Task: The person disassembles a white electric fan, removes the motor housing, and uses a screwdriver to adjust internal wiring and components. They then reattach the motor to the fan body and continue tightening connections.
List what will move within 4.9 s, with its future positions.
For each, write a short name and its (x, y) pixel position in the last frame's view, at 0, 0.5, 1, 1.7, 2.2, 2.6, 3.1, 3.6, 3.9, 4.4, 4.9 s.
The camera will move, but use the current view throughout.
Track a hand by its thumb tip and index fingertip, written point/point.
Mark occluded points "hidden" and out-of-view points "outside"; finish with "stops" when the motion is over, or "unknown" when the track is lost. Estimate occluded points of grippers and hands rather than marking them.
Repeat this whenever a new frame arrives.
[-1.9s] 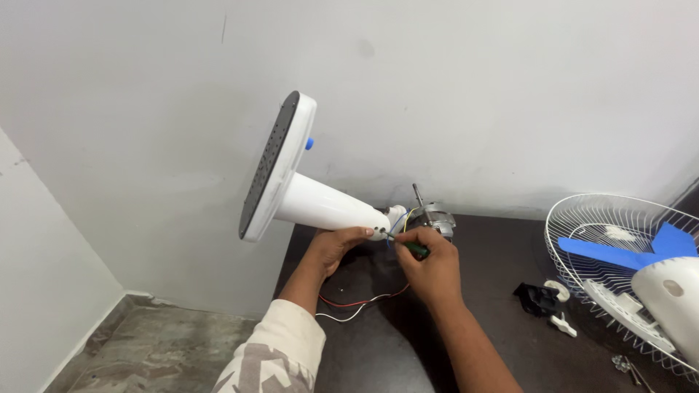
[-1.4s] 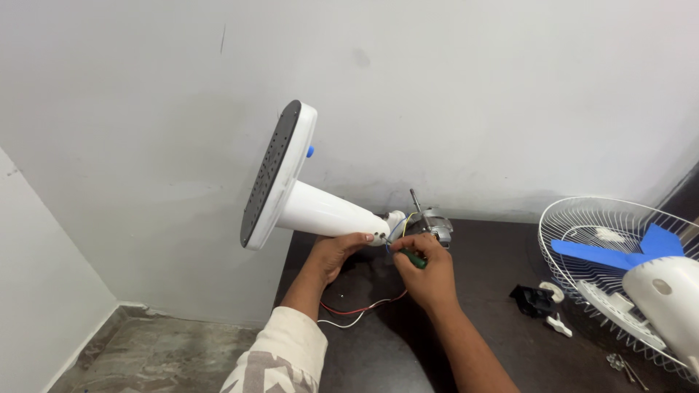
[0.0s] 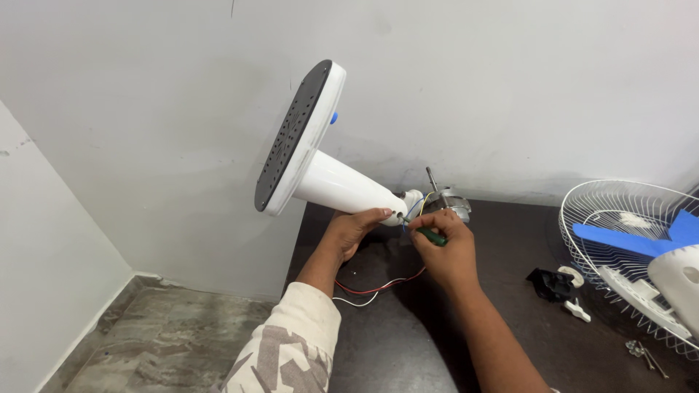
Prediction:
white fan stand with base: (322, 169) (323, 170) (322, 167) (330, 159) (348, 156) (356, 161) (353, 160) (358, 154) (350, 160) stops
green screwdriver: (427, 233) (428, 231) (428, 233) (423, 237) (392, 264) stops
left hand: (387, 212)/(383, 197) (386, 213)/(384, 199) (386, 213)/(385, 201) (391, 212)/(382, 200) (397, 220)/(387, 209) (399, 227)/(388, 219) (400, 224)/(388, 220) (403, 223)/(394, 222) (399, 227)/(390, 222) (402, 226)/(392, 218) (403, 228)/(394, 217)
right hand: (412, 230)/(415, 222) (412, 228)/(414, 223) (410, 225)/(415, 226) (408, 230)/(410, 233) (395, 243)/(401, 241) (393, 245)/(403, 246) (385, 246)/(390, 241) (388, 244)/(395, 240) (382, 247)/(388, 246) (388, 246)/(396, 243) (570, 327)/(576, 317)

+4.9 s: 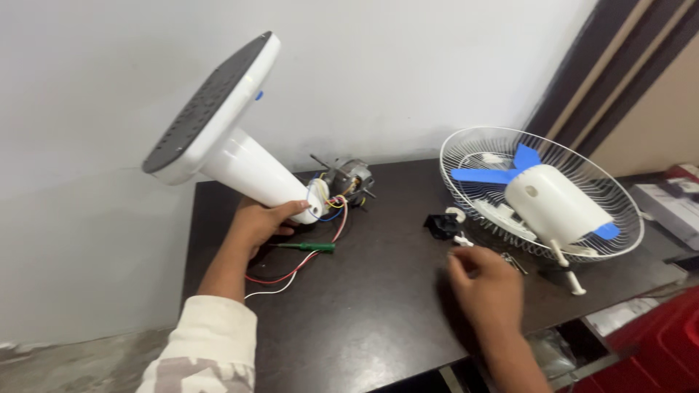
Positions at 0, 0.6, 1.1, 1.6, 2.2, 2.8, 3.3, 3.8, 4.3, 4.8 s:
white fan stand with base: (233, 147) (214, 154) (212, 160) (209, 171) (207, 185) (210, 175) (209, 174) (227, 174) (225, 177) (203, 178)
thick metal bolt: hidden hidden hidden hidden (308, 190) (310, 195) (310, 193) (311, 195) (311, 197) (334, 195)
left hand: (304, 208)/(294, 200) (297, 200)/(289, 189) (291, 200)/(286, 189) (291, 201)/(290, 189) (297, 205)/(290, 181) (297, 209)/(294, 184) (299, 210)/(296, 186) (299, 216)/(297, 180) (297, 215)/(295, 180) (296, 213)/(292, 177)
right hand: (453, 259)/(456, 250) (481, 262)/(488, 247) (297, 205)/(296, 181) (313, 202)/(319, 192) (307, 202)/(311, 185) (312, 201)/(318, 192) (311, 203)/(319, 193) (312, 202)/(322, 198) (312, 207)/(318, 194) (337, 197)/(346, 197)

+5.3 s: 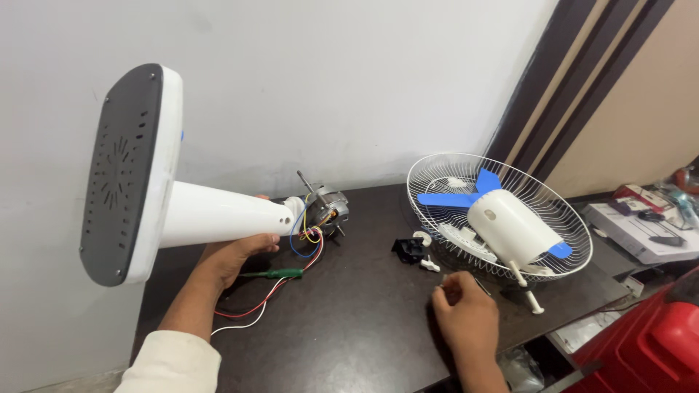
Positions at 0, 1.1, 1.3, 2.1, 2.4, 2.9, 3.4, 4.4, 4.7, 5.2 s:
white fan stand with base: (169, 205) (165, 203) (165, 204) (107, 208) (105, 208) (154, 156) (195, 150) (255, 163) (263, 171) (268, 178)
fan motor with white bracket and wires: (325, 210) (318, 212) (315, 212) (324, 211) (335, 206) (359, 204) (369, 206) (363, 212) (352, 213) (358, 213)
left hand: (276, 237)/(268, 202) (265, 245)/(262, 208) (266, 246)/(261, 208) (242, 223)/(239, 200) (224, 216)/(230, 207) (243, 234)/(243, 220) (242, 237)/(238, 223) (218, 230)/(205, 209) (222, 232)/(209, 211) (226, 236)/(215, 214)
right hand: (439, 289)/(448, 281) (303, 217)/(334, 185) (305, 220)/(330, 189) (318, 209)/(343, 193) (331, 203)/(354, 192) (387, 196)/(369, 192) (394, 201)/(370, 192) (386, 201)/(351, 190) (379, 200)/(332, 191) (387, 195)/(330, 181)

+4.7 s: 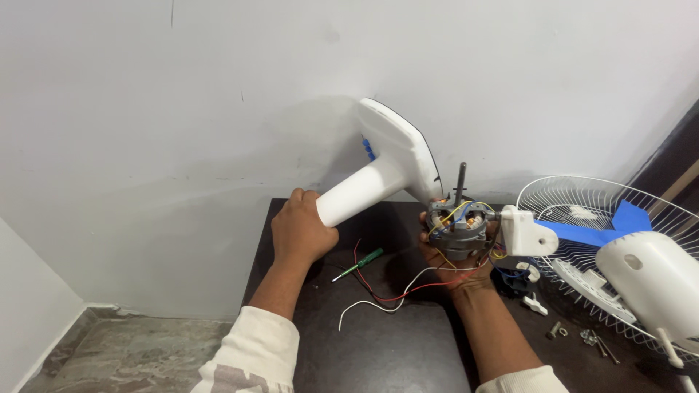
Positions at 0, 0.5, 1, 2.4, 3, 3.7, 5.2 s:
white fan stand with base: (382, 175) (386, 181) (389, 192) (368, 293) stops
fan motor with white bracket and wires: (461, 229) (469, 230) (430, 228) (427, 326) outside outside outside
green screwdriver: (362, 263) (362, 263) (362, 263) (339, 377) hidden outside outside
left hand: (325, 225)/(317, 204) (329, 230)/(321, 207) (336, 242)/(329, 210) (317, 319)/(311, 312) outside outside outside
right hand: (495, 219)/(441, 201) (507, 215)/(440, 190) (464, 208)/(402, 195) (459, 337)/(439, 318) outside outside outside

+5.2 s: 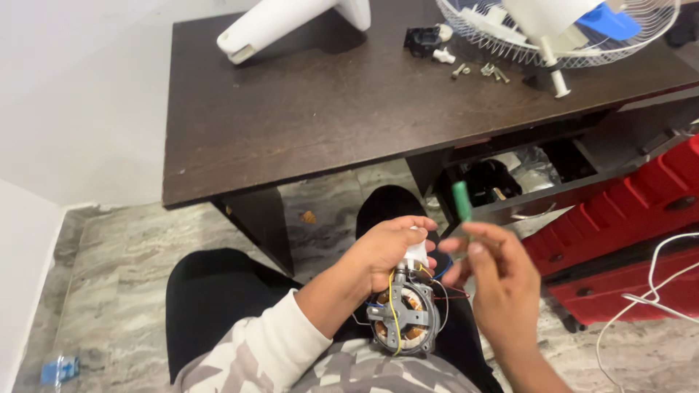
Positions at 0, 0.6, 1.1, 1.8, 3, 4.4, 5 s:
fan motor with white bracket and wires: (405, 313) (395, 302) (430, 306) (435, 304) (417, 316) stops
green screwdriver: (464, 213) (471, 271) (460, 277) (463, 285) (435, 303) (431, 307) (428, 311)
left hand: (424, 233)/(432, 230) (389, 226)/(403, 222) (418, 224)/(427, 216) (414, 228)/(413, 220) (381, 316)/(392, 287) (375, 335)/(384, 293) (371, 335)/(385, 290)
right hand: (476, 248)/(470, 231) (501, 252)/(479, 258) (471, 299)/(462, 269) (478, 293)/(461, 277) (446, 312)/(441, 293) (452, 291)/(456, 321) (444, 317)/(443, 314)

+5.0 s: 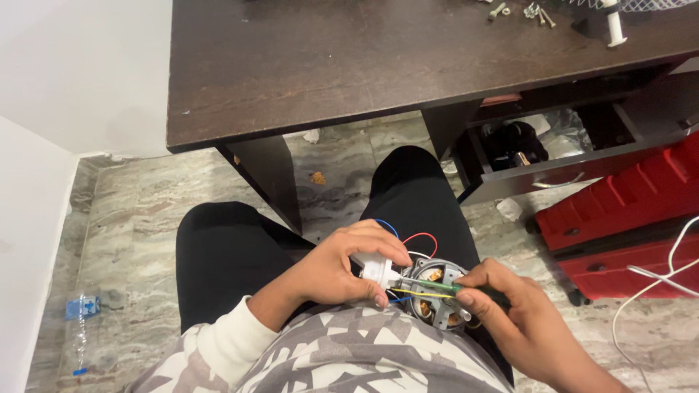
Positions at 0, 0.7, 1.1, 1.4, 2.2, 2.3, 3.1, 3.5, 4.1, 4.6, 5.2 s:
green screwdriver: (446, 288) (443, 286) (442, 283) (442, 286) (449, 286) (452, 288) (447, 287) (449, 288) (450, 290) (453, 293) (461, 293)
left hand: (386, 309)/(403, 264) (388, 307)/(401, 267) (387, 307)/(400, 266) (386, 307)/(400, 267) (392, 307)/(400, 267) (394, 310)/(402, 269) (393, 307)/(397, 269) (396, 309)/(400, 271) (393, 311)/(408, 270) (396, 314)/(407, 275) (400, 314)/(411, 275)
right hand: (463, 296)/(461, 292) (466, 283)/(467, 276) (457, 293)/(464, 282) (459, 300)/(463, 284) (475, 283)/(476, 286) (471, 283)/(478, 293) (471, 302)/(468, 288) (471, 284)/(481, 291) (467, 300)/(475, 288) (476, 287)/(484, 296) (479, 285)/(493, 302)

